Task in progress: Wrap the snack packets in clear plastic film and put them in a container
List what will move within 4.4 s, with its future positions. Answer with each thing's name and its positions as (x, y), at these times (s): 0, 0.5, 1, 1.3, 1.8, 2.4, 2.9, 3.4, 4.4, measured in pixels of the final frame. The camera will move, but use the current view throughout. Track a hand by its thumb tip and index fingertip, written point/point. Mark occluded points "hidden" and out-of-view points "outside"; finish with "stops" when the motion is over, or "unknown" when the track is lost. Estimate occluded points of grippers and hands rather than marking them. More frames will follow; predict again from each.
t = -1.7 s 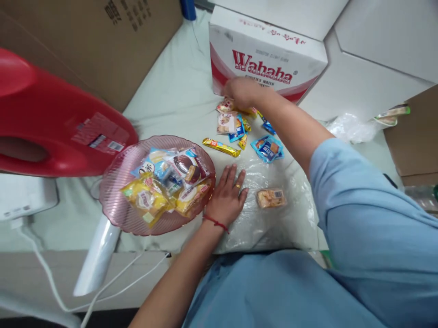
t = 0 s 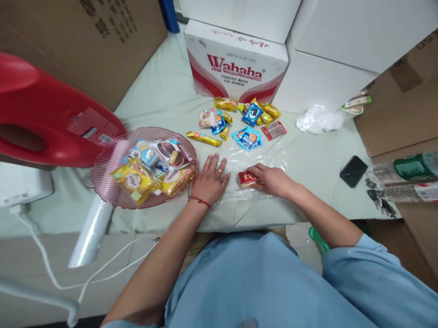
red snack packet: (248, 178) (247, 173) (252, 170) (252, 170) (252, 170) (248, 171) (252, 170) (253, 171) (249, 173)
clear plastic film sheet: (250, 182) (250, 182) (250, 182) (250, 182) (248, 167) (247, 163) (244, 162) (249, 166) (248, 172)
left hand: (228, 174)/(226, 160) (227, 173)/(225, 159) (223, 175)/(222, 154) (210, 202)/(228, 186) (222, 177)/(223, 183) (232, 185)/(235, 166) (243, 181)/(251, 172) (246, 181)/(253, 173) (229, 173)/(224, 171)
right hand: (253, 186)/(246, 172) (251, 181)/(247, 164) (260, 187)/(257, 170) (270, 219)/(264, 204) (270, 171)/(267, 175) (252, 170)/(244, 168) (245, 147)/(243, 145) (246, 150)/(245, 151) (252, 180)/(241, 181)

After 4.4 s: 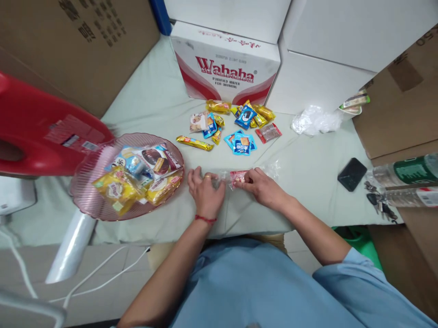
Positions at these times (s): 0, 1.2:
left hand: (221, 179)/(216, 176) (241, 188)/(248, 175)
right hand: (244, 186)/(233, 186) (248, 166)/(247, 168)

